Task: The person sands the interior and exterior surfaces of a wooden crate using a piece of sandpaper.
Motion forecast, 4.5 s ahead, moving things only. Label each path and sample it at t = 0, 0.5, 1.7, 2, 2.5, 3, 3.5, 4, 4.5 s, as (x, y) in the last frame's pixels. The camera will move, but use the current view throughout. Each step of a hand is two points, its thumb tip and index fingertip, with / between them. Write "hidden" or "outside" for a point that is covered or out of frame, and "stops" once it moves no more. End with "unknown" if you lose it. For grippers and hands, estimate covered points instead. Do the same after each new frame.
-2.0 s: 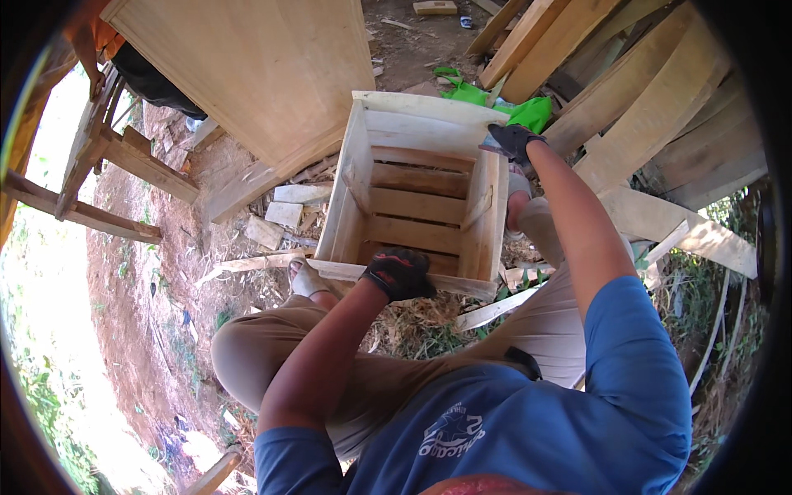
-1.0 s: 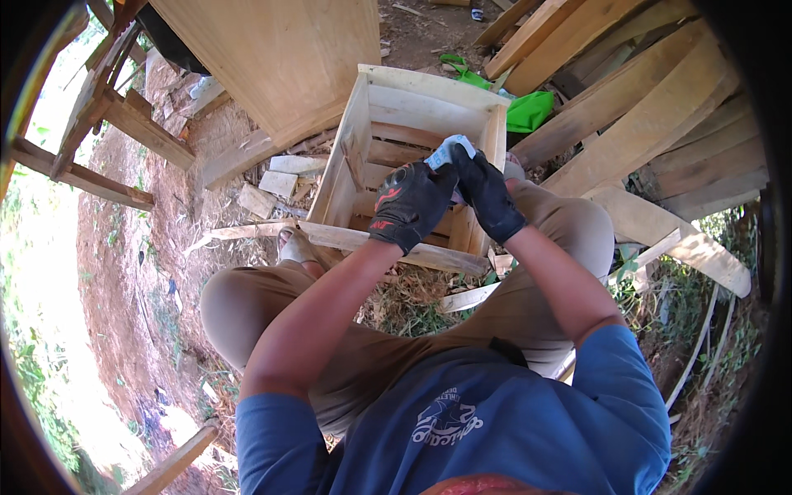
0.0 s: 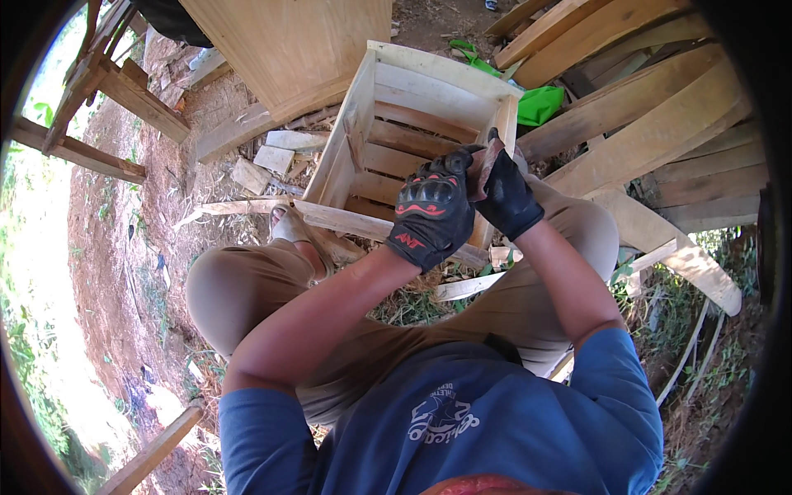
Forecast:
blue-gray sandpaper piece: (488, 167) (469, 170) (482, 196) (504, 166) (507, 115) (497, 133) (500, 135) (511, 115) (504, 137)
left hand: (475, 187)/(469, 159) (466, 194)/(456, 170) (466, 208)/(458, 180) (419, 172)/(408, 136) (408, 165)/(396, 130) (409, 172)/(401, 138) (410, 178)/(405, 147) (408, 192)/(403, 161) (401, 188)/(394, 173)
right hand: (497, 133)/(467, 150) (476, 151)/(470, 153) (488, 180)/(504, 190) (504, 152)/(524, 150) (511, 97)/(532, 103) (493, 118)/(512, 123) (494, 130)/(524, 127) (511, 103)/(530, 104) (501, 131)/(523, 126)

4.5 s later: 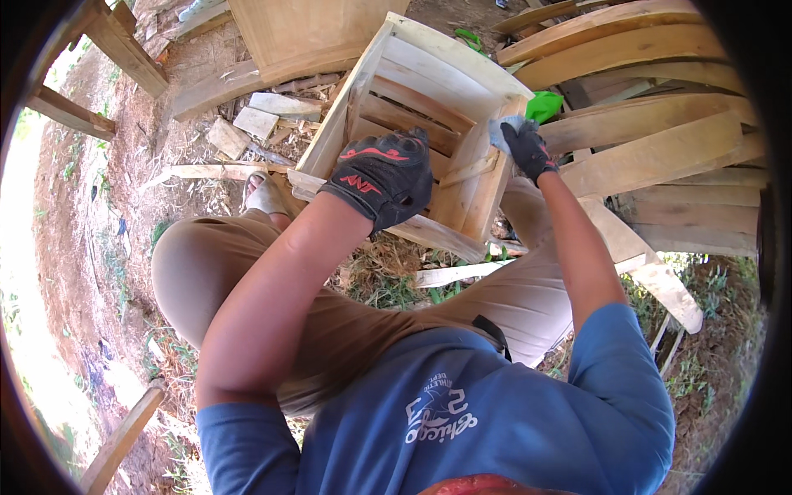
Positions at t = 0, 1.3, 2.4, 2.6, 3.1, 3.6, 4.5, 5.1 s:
blue-gray sandpaper piece: (504, 134) (495, 178) (512, 134) (508, 144) (489, 207) (507, 130) (507, 143) (483, 215)
left hand: (418, 172)/(409, 154) (396, 183)/(395, 166) (398, 200)/(392, 184) (399, 201)/(393, 186) (400, 210)/(396, 193) (390, 192)/(385, 182) stops
right hand: (503, 128)/(522, 126) (498, 170)/(503, 175) (510, 112)/(524, 122) (508, 123)/(522, 135) (485, 180)/(503, 185) (505, 113)/(517, 119) (501, 126)/(513, 129) (481, 191)/(494, 197)

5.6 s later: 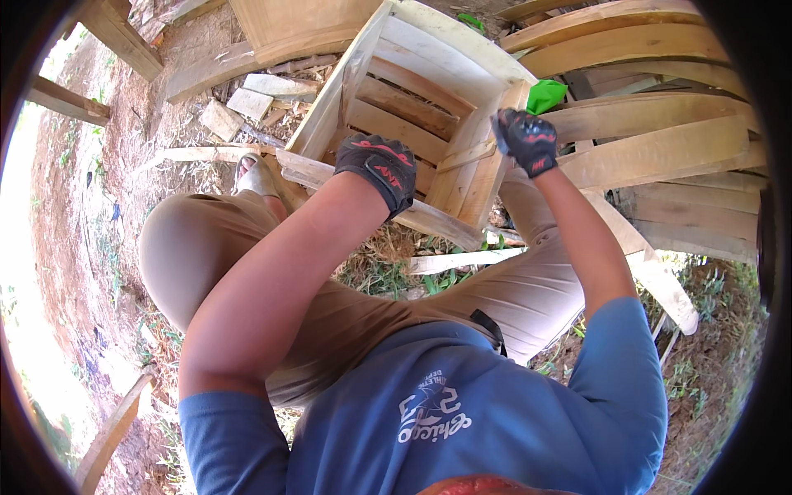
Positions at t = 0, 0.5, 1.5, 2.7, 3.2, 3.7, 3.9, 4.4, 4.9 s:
blue-gray sandpaper piece: (500, 134) (497, 196) (501, 154) (509, 130) (503, 148) (515, 113) (490, 182) (403, 212) (466, 231)
slatted wooden crate: (408, 119) (429, 119) (424, 120) (415, 116) (408, 117) (418, 118) (419, 120) (416, 126) (411, 129)
left hand: (392, 184)/(389, 169) (389, 186)/(385, 172) (395, 231)/(401, 175) (404, 219)/(413, 177) (406, 222)/(414, 180) (404, 219)/(409, 183) (402, 218)/(401, 182) (332, 136)/(307, 102) (350, 136)/(321, 115)
right hand: (501, 121)/(510, 124) (498, 188)/(499, 187) (500, 146)/(504, 149) (520, 128)/(517, 135) (509, 151)/(512, 155) (519, 110)/(520, 124) (490, 175)/(499, 184) (406, 181)/(424, 185) (462, 213)/(470, 208)

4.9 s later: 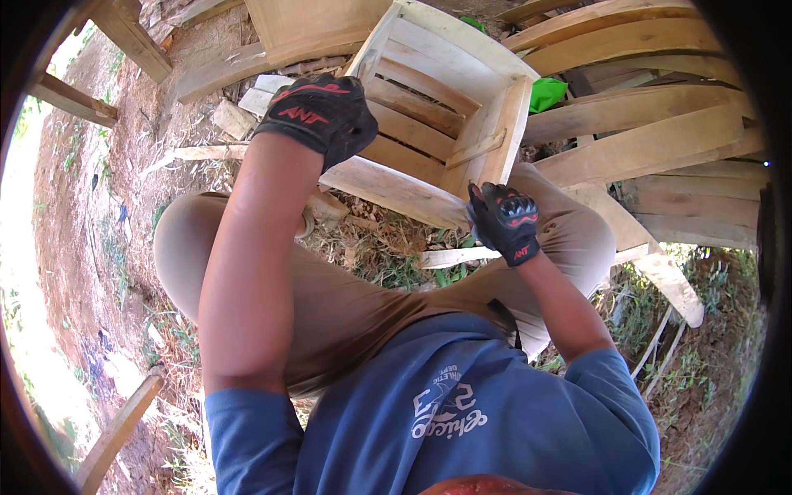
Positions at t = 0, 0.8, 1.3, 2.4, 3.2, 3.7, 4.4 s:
blue-gray sandpaper piece: (475, 217) (494, 219) (433, 192) (437, 199) (482, 227) (440, 193) (427, 182)
left hand: (364, 123)/(335, 105) (366, 127)/(337, 109) (366, 129)/(339, 115) (365, 134)/(345, 108) (366, 135)/(339, 109) (363, 138)/(339, 115) (362, 144)/(336, 112)
right hand: (471, 199)/(478, 193) (498, 212)/(497, 196) (442, 176)/(449, 176) (440, 188)/(447, 179) (483, 208)/(488, 201) (442, 179)/(447, 182) (430, 168)/(436, 173)

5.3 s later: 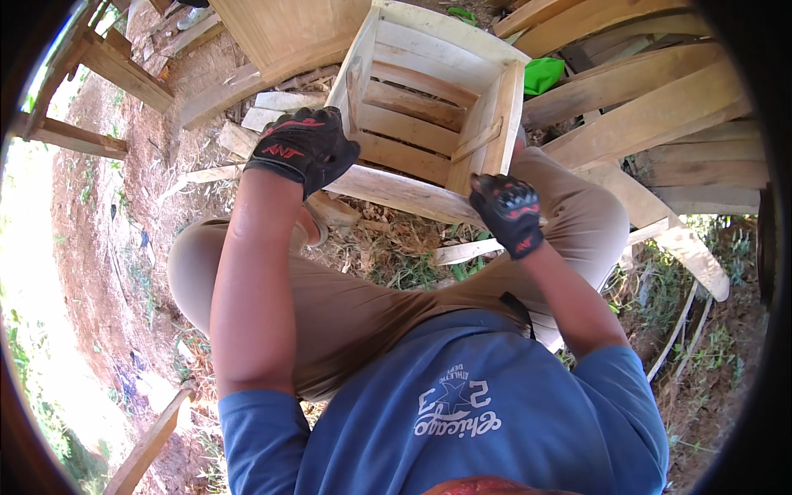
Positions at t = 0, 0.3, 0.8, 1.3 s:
blue-gray sandpaper piece: (478, 204) (478, 212) (387, 174) (441, 189)
slatted wooden crate: (418, 114) (409, 117) (400, 118) (400, 118)
left hand: (353, 150)/(327, 123) (328, 138)/(301, 114) (331, 131)/(300, 122) (325, 130)/(294, 104)
right hand: (471, 187)/(474, 182) (475, 175)/(488, 180) (384, 168)/(388, 155) (430, 179)/(445, 171)

